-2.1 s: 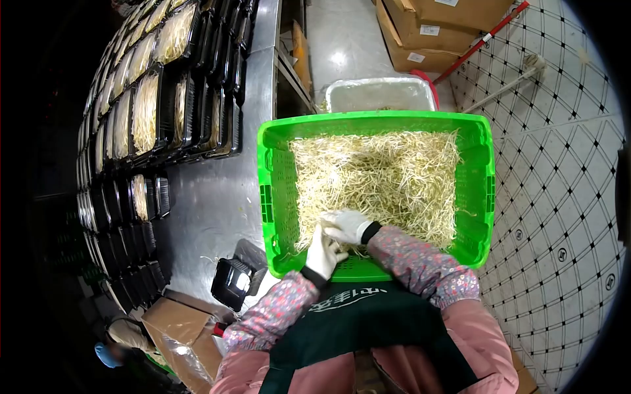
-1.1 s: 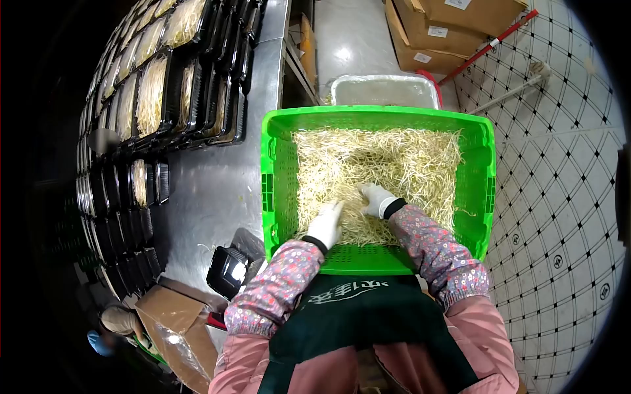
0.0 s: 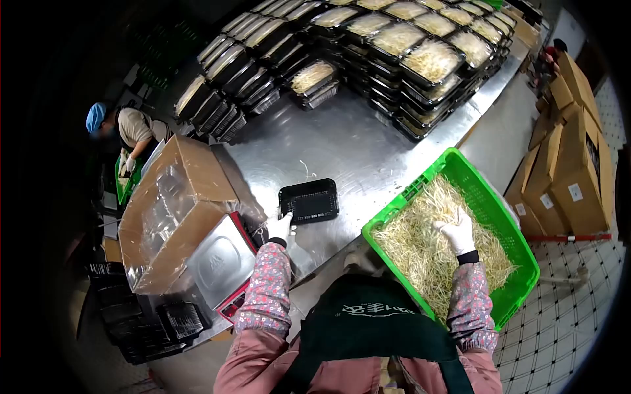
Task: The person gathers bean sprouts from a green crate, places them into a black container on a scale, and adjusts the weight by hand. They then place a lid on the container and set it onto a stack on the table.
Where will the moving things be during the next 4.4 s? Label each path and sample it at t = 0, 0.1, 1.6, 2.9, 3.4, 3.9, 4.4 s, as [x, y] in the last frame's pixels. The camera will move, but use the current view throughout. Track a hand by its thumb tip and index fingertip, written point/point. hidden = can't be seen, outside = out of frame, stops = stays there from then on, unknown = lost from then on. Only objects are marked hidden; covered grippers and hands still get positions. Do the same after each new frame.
handful of bean sprouts: [443, 214] [405, 185] [314, 209] stops
left hand: [288, 212]/[281, 207] [291, 214]/[291, 206] [286, 234]/[274, 221] [454, 202]/[455, 187] [450, 210]/[454, 200] [432, 232]/[437, 218] [447, 206]/[447, 192]
right hand: [434, 224]/[439, 203] [395, 204]/[405, 172] [297, 167]/[299, 165] [462, 222]/[474, 212] [457, 223]/[467, 217] [443, 246]/[456, 228] [452, 212]/[463, 202]

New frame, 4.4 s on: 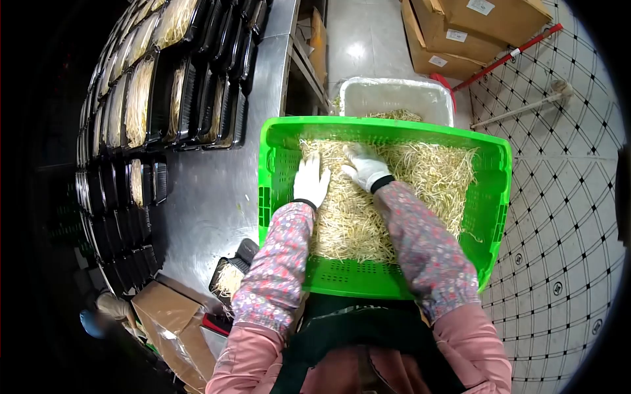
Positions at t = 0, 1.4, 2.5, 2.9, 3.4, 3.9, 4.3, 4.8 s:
black plastic tray: [229, 280] [229, 280] [229, 280] [229, 280] [229, 280] [214, 324] [222, 350] [220, 356]
handful of bean sprouts: [230, 281] [230, 281] [230, 281] [230, 281] [230, 281] [213, 330] [223, 362] hidden
handful of bean sprouts: hidden hidden [337, 196] [324, 221] [336, 215] [291, 235] [204, 376] [215, 368]
left hand: [327, 170]/[317, 154] [336, 247]/[335, 214] [329, 242]/[313, 207] [257, 271]/[246, 256] [225, 301]/[227, 296] [216, 346]/[209, 337] [229, 372]/[227, 366] [219, 370]/[208, 368]
right hand: [342, 166]/[345, 143] [351, 230]/[334, 187] [353, 211]/[349, 177] [338, 240]/[332, 196] [342, 234]/[340, 208] [301, 259]/[289, 233] [212, 374]/[194, 370] [230, 372]/[203, 364]

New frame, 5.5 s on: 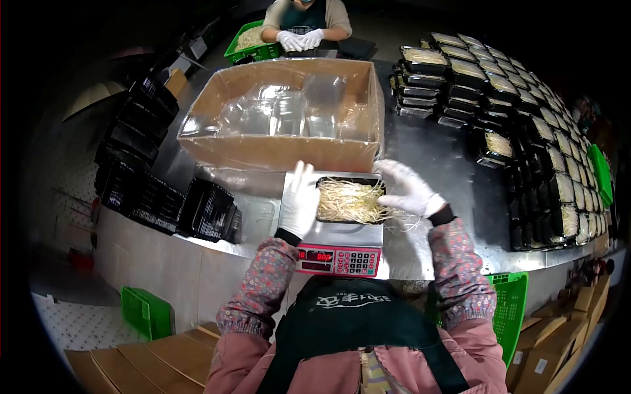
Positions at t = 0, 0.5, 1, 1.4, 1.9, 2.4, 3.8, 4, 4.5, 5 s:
black plastic tray: hidden hidden hidden [204, 208] [253, 155] [423, 194] [426, 211] stops
handful of bean sprouts: [350, 201] [359, 202] [354, 200] [354, 200] [354, 200] [354, 200] [354, 200] [358, 199] [367, 197] [359, 198]
small pinch of bean sprouts: hidden hidden [393, 196] [442, 186] [464, 139] [423, 213] stops
left hand: [318, 192]/[310, 168] [355, 211]/[355, 185] [357, 212]/[352, 181] [205, 219]/[200, 216] [252, 196]/[255, 189] [399, 227]/[411, 209] [355, 223]/[346, 180] [355, 206]/[354, 186] [367, 211]/[355, 181] [318, 197]/[313, 176]
right hand: [381, 202]/[379, 164] [380, 216]/[372, 181] [406, 194]/[407, 191] [450, 195]/[449, 193] [462, 158]/[458, 148] [451, 200]/[450, 175] [366, 194]/[375, 169] [341, 208]/[356, 181] [379, 205]/[383, 201] [408, 194]/[407, 184]

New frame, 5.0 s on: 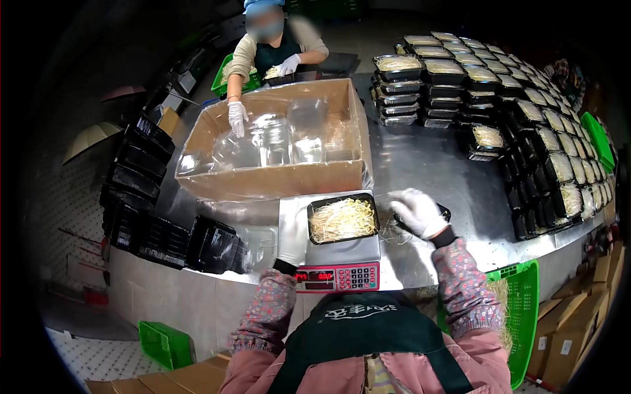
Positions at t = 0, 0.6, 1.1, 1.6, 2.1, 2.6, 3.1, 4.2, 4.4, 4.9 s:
clear plastic lid: hidden hidden hidden [324, 144] [312, 208] [339, 219] [350, 209] [347, 225] [343, 223] [342, 220]
left hand: [309, 221]/[301, 202] [341, 235]/[321, 207] [358, 230]/[348, 204] [359, 233]/[343, 196] [277, 215]/[272, 197] [318, 233]/[297, 206] [306, 233]/[302, 217] [313, 227]/[303, 205] [314, 225]/[315, 218] [308, 207]/[310, 204]
right hand: [393, 207]/[391, 197] [342, 218]/[345, 194] [332, 145]/[336, 132] [336, 145]/[336, 143] [365, 199]/[357, 154] [388, 191]/[387, 170] [395, 196]/[402, 169] [385, 210]/[385, 185] [377, 214]/[378, 199] [360, 194]/[358, 196]

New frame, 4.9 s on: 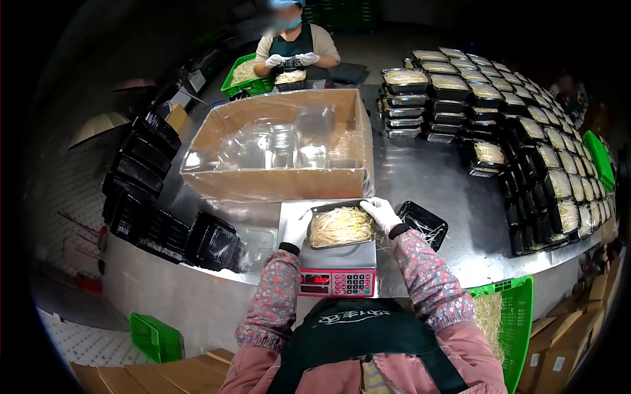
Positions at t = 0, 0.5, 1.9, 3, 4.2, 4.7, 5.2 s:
black plastic tray: [341, 226] [341, 225] [493, 145] stops
clear plastic lid: [341, 225] [342, 224] [493, 143] stops
handful of bean sprouts: [341, 227] [341, 226] [493, 144] stops
left hand: [309, 211]/[311, 208] [308, 231]/[306, 230] [326, 230]/[311, 212] [431, 243]/[433, 223] [456, 313]/[480, 310] [470, 312]/[474, 313] [495, 316]/[501, 310]
right hand: [361, 202]/[358, 204] [370, 221]/[377, 226] [502, 151]/[497, 156] [493, 362]/[492, 360] [453, 338]/[484, 321] [487, 344]/[492, 338] [484, 330]/[496, 332]

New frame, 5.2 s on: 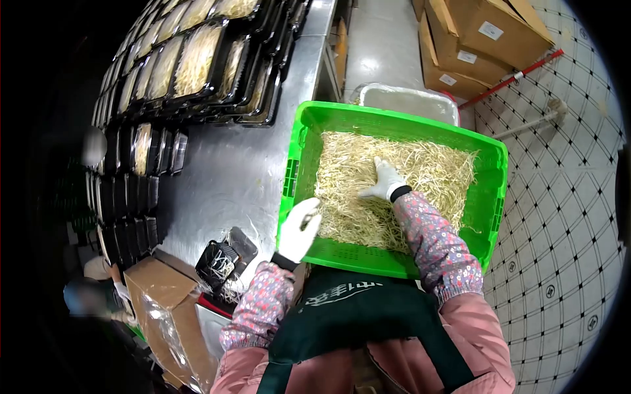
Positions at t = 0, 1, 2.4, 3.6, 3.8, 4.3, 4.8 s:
black plastic tray: [218, 264] [215, 259] [214, 256] [214, 256] [214, 256] [215, 254] [201, 274]
small pinch of bean sprouts: [221, 264] [218, 260] [218, 254] [218, 254] [218, 254] [219, 253] [205, 275]
handful of bean sprouts: [361, 182] [362, 170] [353, 226] [347, 207] [347, 214] [355, 192] [307, 189]
left hand: [319, 219]/[316, 202] [216, 280]/[213, 276] [217, 310]/[214, 306] [213, 298]/[209, 296] [211, 291]/[210, 290] [212, 274]/[213, 274] [194, 289]/[191, 284]
right hand: [361, 193]/[379, 159] [353, 199]/[349, 170] [334, 152]/[339, 141] [352, 220]/[348, 183] [354, 232]/[343, 186] [355, 209]/[355, 184] [306, 228]/[294, 190]

